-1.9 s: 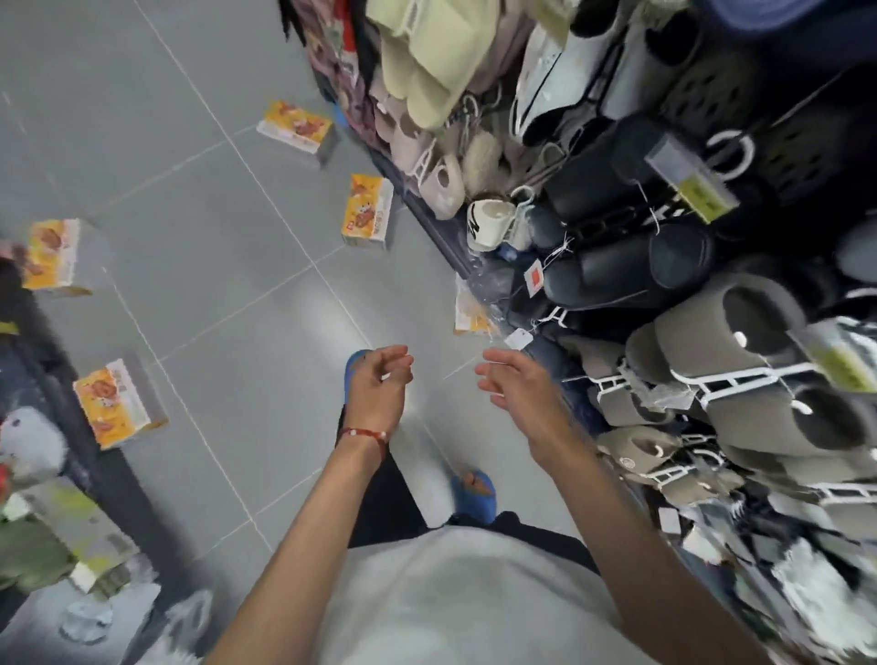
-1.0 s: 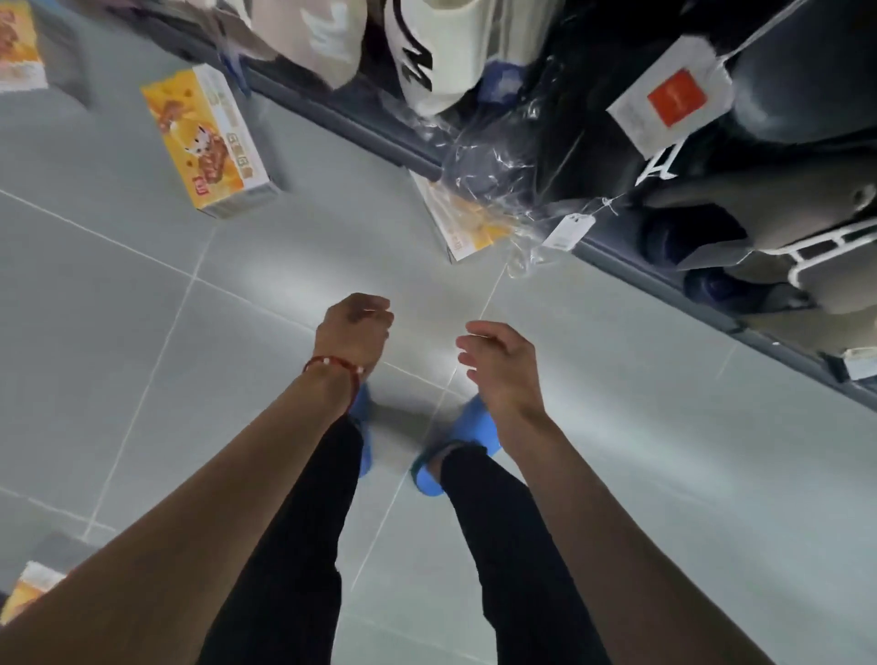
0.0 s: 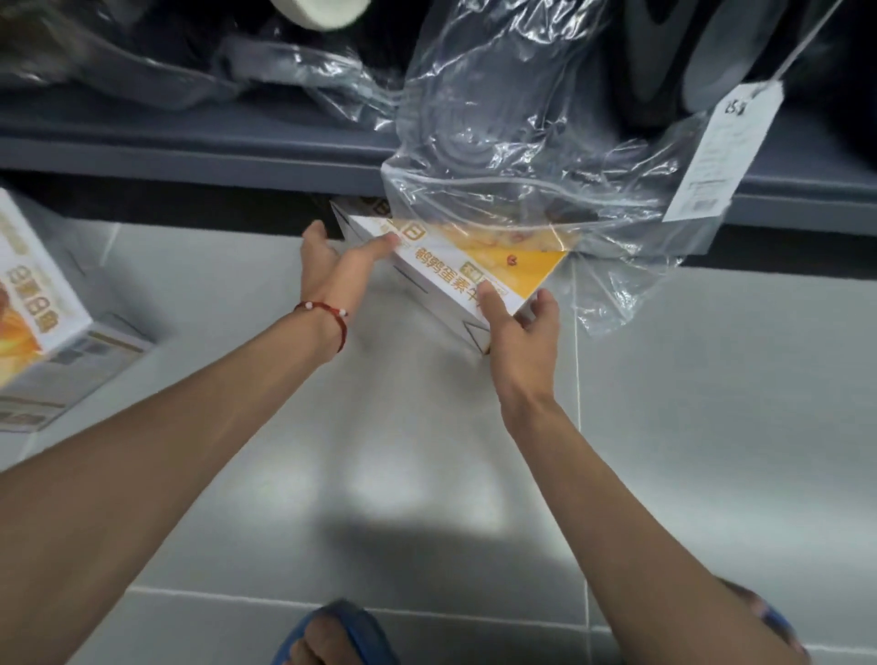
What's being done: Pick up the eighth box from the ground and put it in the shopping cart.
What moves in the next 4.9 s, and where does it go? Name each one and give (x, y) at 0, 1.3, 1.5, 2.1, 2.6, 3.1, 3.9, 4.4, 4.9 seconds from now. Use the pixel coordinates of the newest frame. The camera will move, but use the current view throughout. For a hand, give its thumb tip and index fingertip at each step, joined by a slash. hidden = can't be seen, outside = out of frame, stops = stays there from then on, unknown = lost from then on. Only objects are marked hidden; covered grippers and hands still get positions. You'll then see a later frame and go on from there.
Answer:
yellow and white snack box: (459, 261) (410, 314) (385, 365) hidden hidden hidden hidden hidden hidden
left hand: (395, 230)/(322, 222) (364, 286)/(335, 288) (304, 327)/(275, 339) unknown
right hand: (485, 290)/(506, 284) (462, 303)/(488, 300) (449, 345)/(487, 338) unknown

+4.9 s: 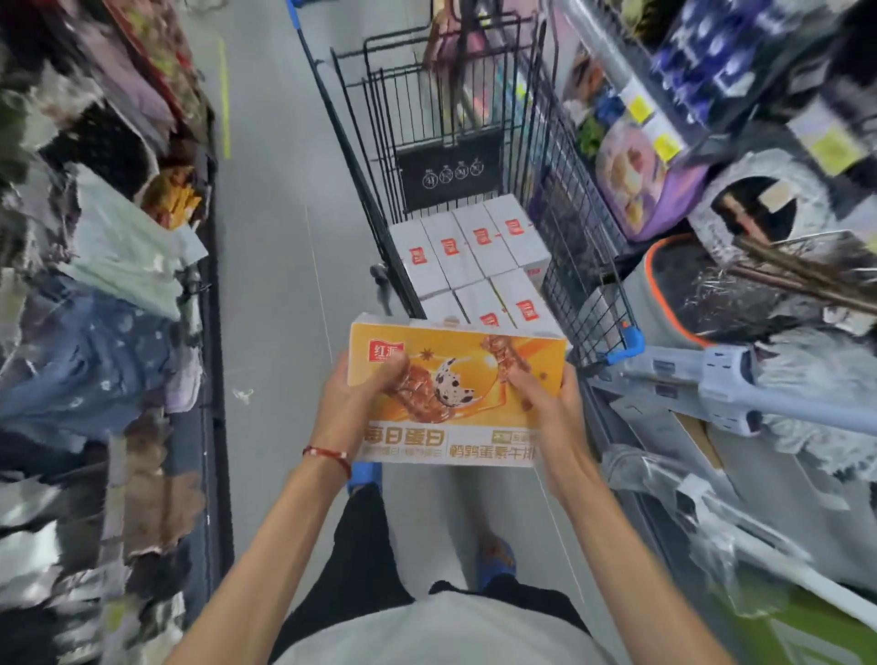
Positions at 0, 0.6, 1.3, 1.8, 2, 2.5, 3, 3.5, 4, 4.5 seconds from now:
yellow and white snack box: (456, 391) (461, 229) (572, 240) (590, 262) (579, 265) (573, 250) (570, 250) (597, 265) (598, 274) (587, 280)
left hand: (406, 359)/(398, 359) (441, 174)/(444, 171) (564, 190)/(548, 207) (564, 236)/(576, 232) (555, 236)/(569, 229) (558, 222)/(563, 208) (557, 218)/(558, 204) (597, 219)/(590, 219) (582, 225)/(585, 225) (569, 237)/(568, 244)
right hand: (508, 370)/(528, 355) (513, 245)/(533, 252) (593, 262)/(612, 283) (596, 287)/(623, 303) (579, 292)/(613, 309) (568, 286)/(605, 293) (572, 282)/(604, 296) (607, 292)/(627, 305) (606, 301)/(633, 315) (598, 300)/(625, 315)

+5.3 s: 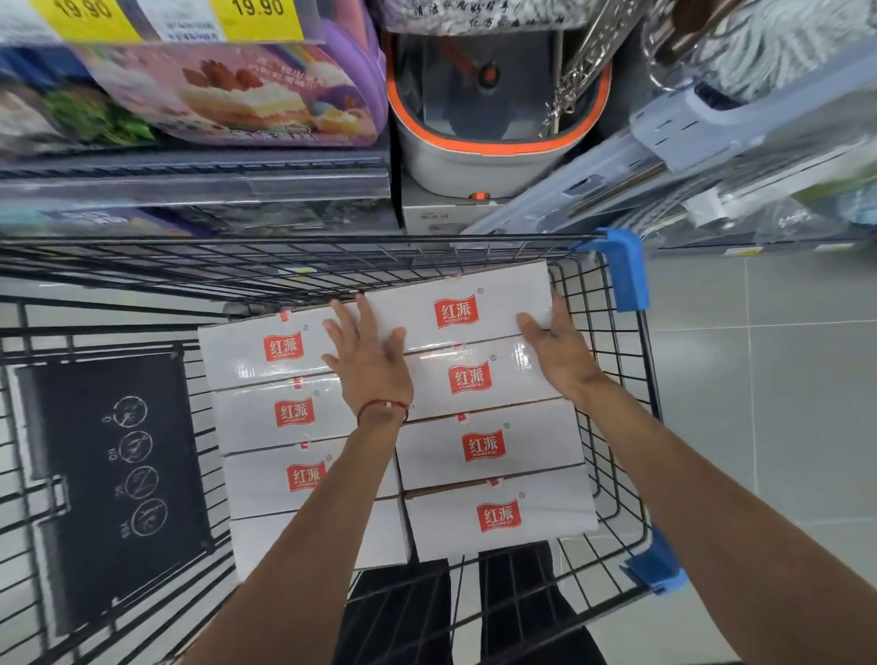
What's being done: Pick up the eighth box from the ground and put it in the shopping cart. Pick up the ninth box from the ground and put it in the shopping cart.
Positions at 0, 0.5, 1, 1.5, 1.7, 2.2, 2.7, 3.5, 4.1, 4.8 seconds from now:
left hand: (395, 326)/(356, 296) (390, 331)/(356, 299) (525, 408)/(523, 374) outside outside outside outside outside outside outside
right hand: (522, 320)/(531, 289) (513, 312)/(526, 286) (653, 429)/(648, 405) outside outside outside outside outside outside outside

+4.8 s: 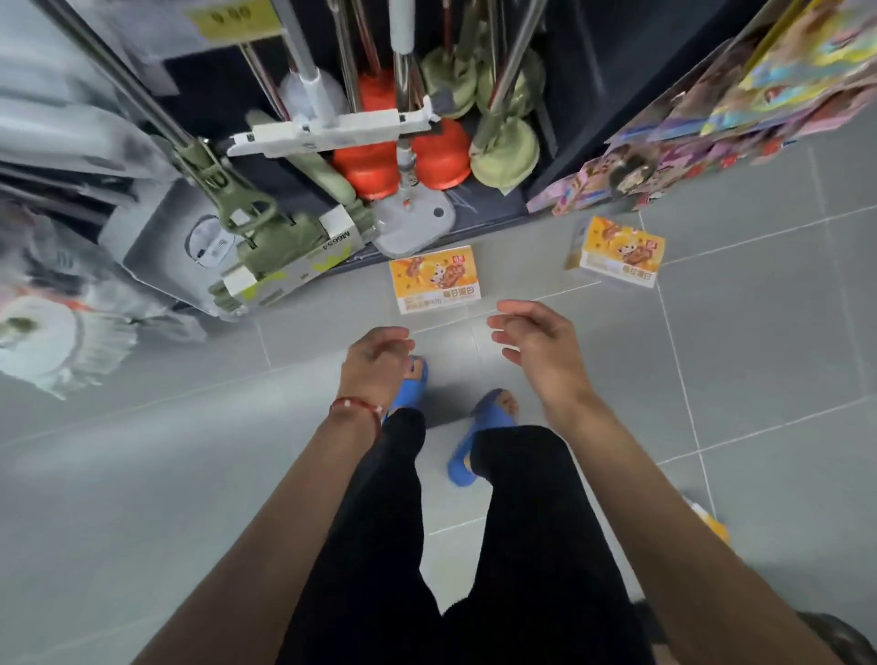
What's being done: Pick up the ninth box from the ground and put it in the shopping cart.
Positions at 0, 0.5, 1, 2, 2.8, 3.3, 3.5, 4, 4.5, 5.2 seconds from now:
yellow and white snack box: (434, 278) (434, 278) (434, 278) (436, 318) (419, 415) (175, 639) outside outside outside outside
left hand: (396, 347)/(411, 338) (415, 317)/(423, 311) (412, 292)/(395, 293) (403, 300)/(395, 317) (340, 451)/(344, 440) outside outside outside outside outside
right hand: (507, 323)/(496, 309) (502, 289)/(493, 284) (479, 275)/(479, 278) (462, 280)/(464, 290) (427, 344)/(438, 329) (140, 595)/(111, 549) outside outside outside outside

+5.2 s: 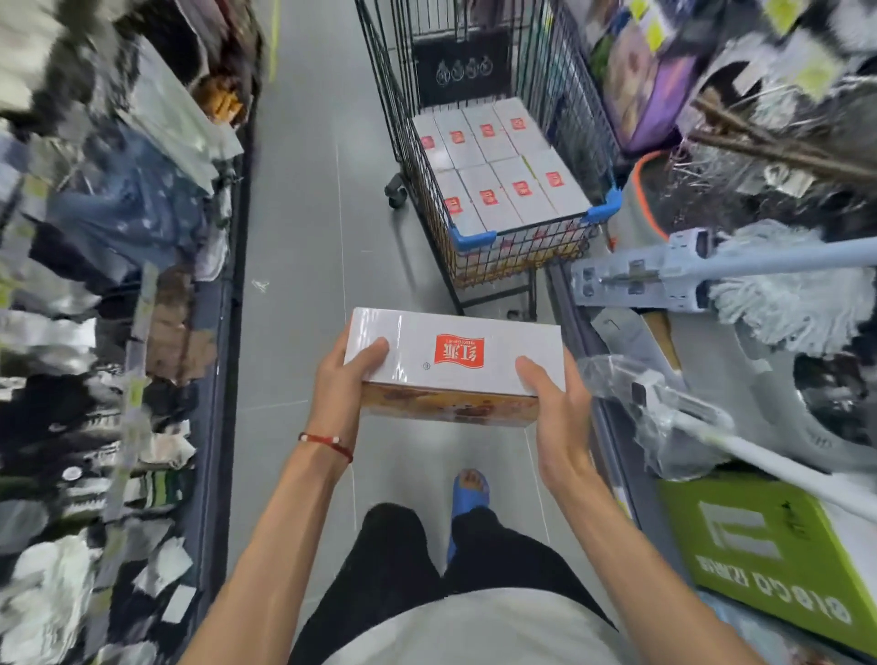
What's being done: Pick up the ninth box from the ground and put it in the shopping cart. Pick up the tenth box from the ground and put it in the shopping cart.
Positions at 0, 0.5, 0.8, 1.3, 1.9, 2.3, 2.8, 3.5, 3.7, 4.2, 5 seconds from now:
yellow and white snack box: (454, 365) (428, 219) (445, 158) (477, 123) (442, 158) (428, 168) (422, 167) (443, 139) (443, 139) (443, 139) hidden
left hand: (384, 341)/(384, 328) (349, 119)/(358, 123) (377, 23)/(384, 28) outside (432, 50)/(440, 57) (418, 68)/(428, 75) (414, 65)/(424, 74) (441, 68)/(459, 70) (432, 114)/(451, 121) (397, 311)/(407, 328) outside
right hand: (520, 360)/(527, 337) (454, 161)/(474, 149) (461, 84)/(493, 90) (497, 36)/(530, 58) (457, 80)/(478, 101) (438, 102)/(461, 121) (434, 98)/(457, 115) (420, 129)/(436, 130) (398, 147)/(411, 149) (321, 352)/(333, 357) outside

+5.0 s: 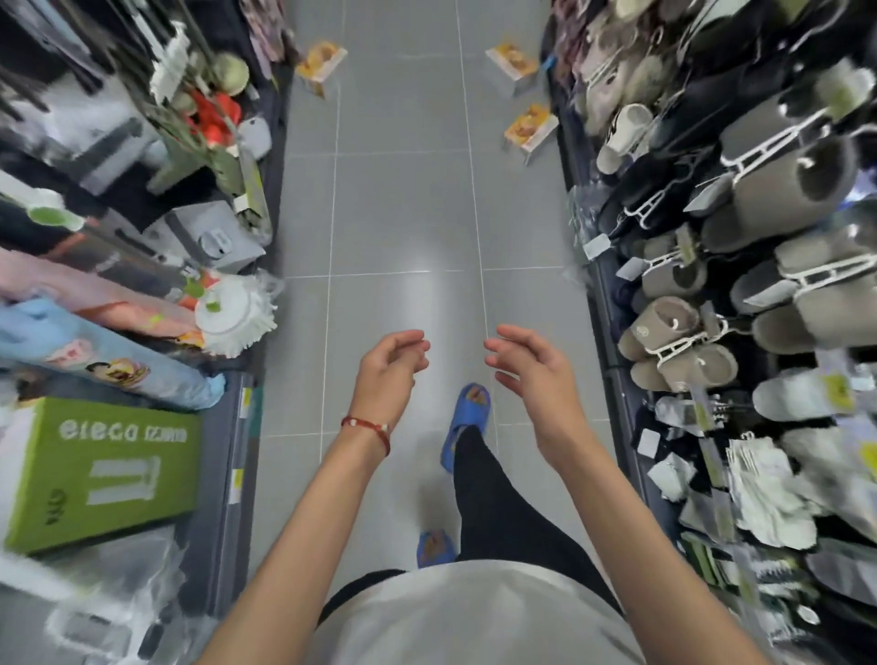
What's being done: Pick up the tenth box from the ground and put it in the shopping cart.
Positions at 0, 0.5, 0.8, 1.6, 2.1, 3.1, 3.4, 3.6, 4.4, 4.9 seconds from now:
yellow and white snack box: (530, 129) (530, 129) (530, 129) (530, 129) (530, 129) (528, 127) (513, 127) (515, 128) (507, 71) outside
left hand: (419, 349)/(426, 336) (437, 102)/(439, 97) (422, 3)/(426, 0) outside (495, 6)/(499, 9) (507, 128)/(504, 128) (495, 122)/(483, 122) (497, 112)/(494, 136) (494, 42)/(485, 60) outside
right hand: (501, 350)/(495, 334) (487, 105)/(481, 94) (475, 11)/(473, 1) outside (526, 18)/(526, 16) (522, 129)/(546, 130) (526, 131)/(542, 128) (530, 122)/(543, 123) (527, 59)/(536, 84) outside/(529, 8)

